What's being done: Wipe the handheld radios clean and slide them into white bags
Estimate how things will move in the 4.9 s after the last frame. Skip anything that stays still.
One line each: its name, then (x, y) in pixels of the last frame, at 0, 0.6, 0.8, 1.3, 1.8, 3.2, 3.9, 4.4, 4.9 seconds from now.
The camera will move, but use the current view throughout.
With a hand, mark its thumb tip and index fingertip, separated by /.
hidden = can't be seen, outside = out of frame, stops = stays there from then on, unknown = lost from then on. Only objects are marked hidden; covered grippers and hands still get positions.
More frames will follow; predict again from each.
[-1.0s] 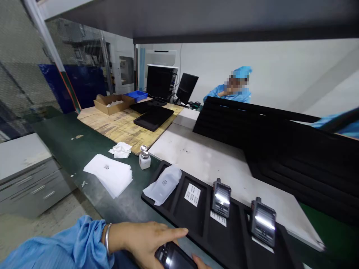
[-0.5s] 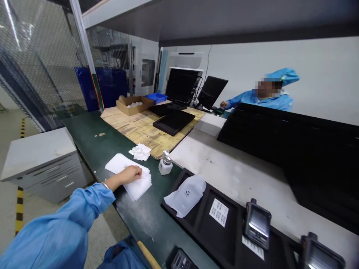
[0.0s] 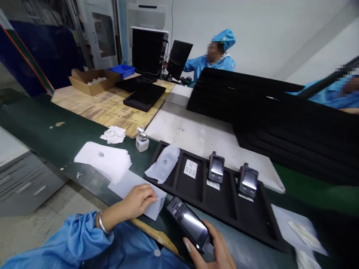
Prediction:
black handheld radio: (190, 223) (177, 229) (177, 214) (168, 209) (156, 200) hidden hidden hidden hidden
black handheld radio: (216, 168) (216, 168) (216, 168) (216, 168) (216, 168) (216, 168) (201, 197) (187, 225) (181, 223)
white plastic bag: (136, 192) (144, 200) (143, 198) (137, 194) (136, 193) (192, 168) stops
white plastic bag: hidden hidden hidden hidden hidden (103, 157) (100, 159) (135, 198) (139, 200)
left hand: (156, 198)/(155, 203) (156, 186)/(158, 194) (150, 179)/(154, 189) (156, 214)/(168, 188) (165, 214)/(161, 180) (116, 171)/(117, 169) (122, 164)/(122, 167) (161, 204)/(161, 209) (154, 185)/(156, 195)
right hand: (189, 237)/(203, 222) (179, 239)/(185, 216) (173, 224)/(179, 204) (162, 220)/(169, 195) (167, 204)/(163, 205) (229, 159)/(211, 158) unknown

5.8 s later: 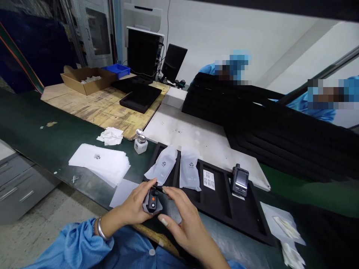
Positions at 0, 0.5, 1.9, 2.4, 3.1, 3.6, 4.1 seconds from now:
black handheld radio: (152, 200) (144, 200) hidden hidden hidden hidden hidden
black handheld radio: (240, 181) (240, 181) (240, 181) (218, 194) (177, 217) (175, 228) hidden
white plastic bag: (129, 196) (127, 195) (215, 181) stops
white plastic bag: hidden hidden (102, 159) (100, 164) (132, 194) (145, 201) (155, 201)
left hand: (155, 210)/(155, 179) (153, 212)/(149, 177) (116, 173)/(116, 171) (119, 165)/(121, 163) (155, 199)/(156, 204) (167, 216)/(168, 221) (162, 215)/(179, 191)
right hand: (160, 215)/(162, 191) (154, 207)/(151, 208) (258, 179)/(239, 176) unknown

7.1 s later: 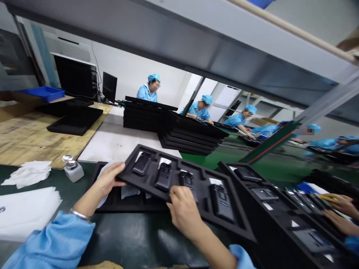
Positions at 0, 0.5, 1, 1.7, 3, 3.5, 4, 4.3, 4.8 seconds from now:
black foam tray: (182, 188) (138, 187) (135, 185) stops
black handheld radio: (142, 163) (100, 183) (102, 178) (107, 165) (111, 165) (111, 165) (107, 168) stops
black handheld radio: (164, 175) (126, 186) (129, 169) stops
black handheld radio: (187, 184) (147, 183) (146, 186) (151, 174) (149, 171) stops
black handheld radio: (222, 201) (172, 188) (165, 169) stops
white wiping cloth: (202, 212) (202, 212) (202, 212) (202, 212) (193, 188) (202, 216) (169, 175) (130, 173) (107, 172)
left hand: (122, 163)/(123, 164) (83, 196)/(83, 190) (109, 183)/(102, 167) (113, 166)/(107, 152) (134, 201)/(141, 190) (132, 198)/(138, 189) (113, 167)/(107, 153) (116, 170)/(119, 164) (95, 191)/(99, 177)
right hand: (171, 200)/(168, 199) (135, 211)/(132, 204) (148, 186)/(154, 180) (148, 174)/(156, 165) (185, 174)/(185, 171) (207, 213)/(203, 211) (169, 170)/(168, 169) (127, 167)/(127, 165) (96, 168)/(93, 166)

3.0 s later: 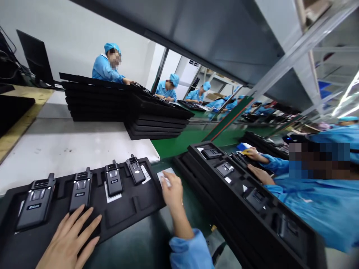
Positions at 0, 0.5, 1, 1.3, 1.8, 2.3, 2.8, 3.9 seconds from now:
black handheld radio: (36, 203) (36, 203) (35, 208) (31, 212) (31, 212) (31, 212) (31, 212) (1, 259)
white wiping cloth: (167, 181) (178, 202) (140, 177) (83, 195) (42, 208) outside outside (17, 237)
left hand: (94, 238)/(103, 218) (88, 239)/(96, 222) (49, 201)/(29, 184) (35, 225)/(48, 203) outside/(11, 238) outside/(45, 247) outside/(41, 253) outside
right hand: (156, 176)/(156, 170) (181, 207)/(178, 204) (135, 181)/(135, 177) (64, 204)/(67, 197) outside outside outside outside

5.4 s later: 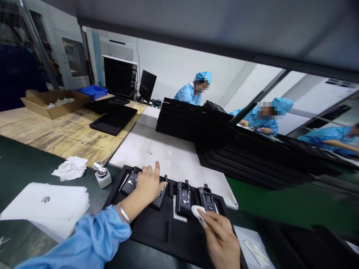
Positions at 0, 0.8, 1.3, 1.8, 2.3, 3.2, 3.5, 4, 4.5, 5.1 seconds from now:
black handheld radio: (159, 193) (156, 212) (159, 206) (158, 189) stops
black handheld radio: (183, 198) (183, 198) (185, 201) (186, 204) (189, 222) (191, 233) (191, 231) (186, 204) (188, 201) (188, 201)
black handheld radio: (208, 200) (208, 200) (208, 200) (208, 200) (208, 200) (208, 200) (208, 200) (208, 200) (216, 214) (228, 243)
white wiping cloth: (198, 212) (159, 204) (165, 198) (230, 249) (212, 221) (198, 226) (226, 224) outside (249, 267) (253, 250)
left hand: (163, 180)/(157, 161) (155, 220)/(152, 191) (156, 219)/(155, 191) (191, 192)/(184, 169) (188, 236)/(191, 194) (188, 241)/(193, 203) (190, 241)/(192, 205) (200, 193)/(192, 167) (225, 217)/(219, 180) (221, 253)/(242, 219)
right hand: (203, 222)/(196, 211) (174, 203)/(160, 204) (176, 199)/(164, 200) (237, 262)/(229, 247) (226, 231)/(213, 224) (207, 223)/(193, 222) (236, 228)/(221, 222) outside unknown

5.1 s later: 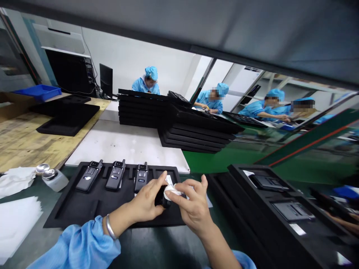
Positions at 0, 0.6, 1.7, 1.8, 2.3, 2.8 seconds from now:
black handheld radio: (164, 196) (166, 195) (165, 168) stops
white wiping cloth: (171, 191) (174, 186) (177, 159) (170, 157) (170, 170) (171, 164)
left hand: (161, 205)/(166, 173) (161, 203)/(166, 172) (170, 197)/(172, 179) (171, 199)/(172, 180) (174, 207)/(174, 185) (175, 206)/(174, 185)
right hand: (180, 193)/(168, 194) (179, 190)/(168, 191) (178, 158)/(176, 157) (170, 155)/(169, 154) (174, 169)/(170, 168) (170, 165)/(168, 167)

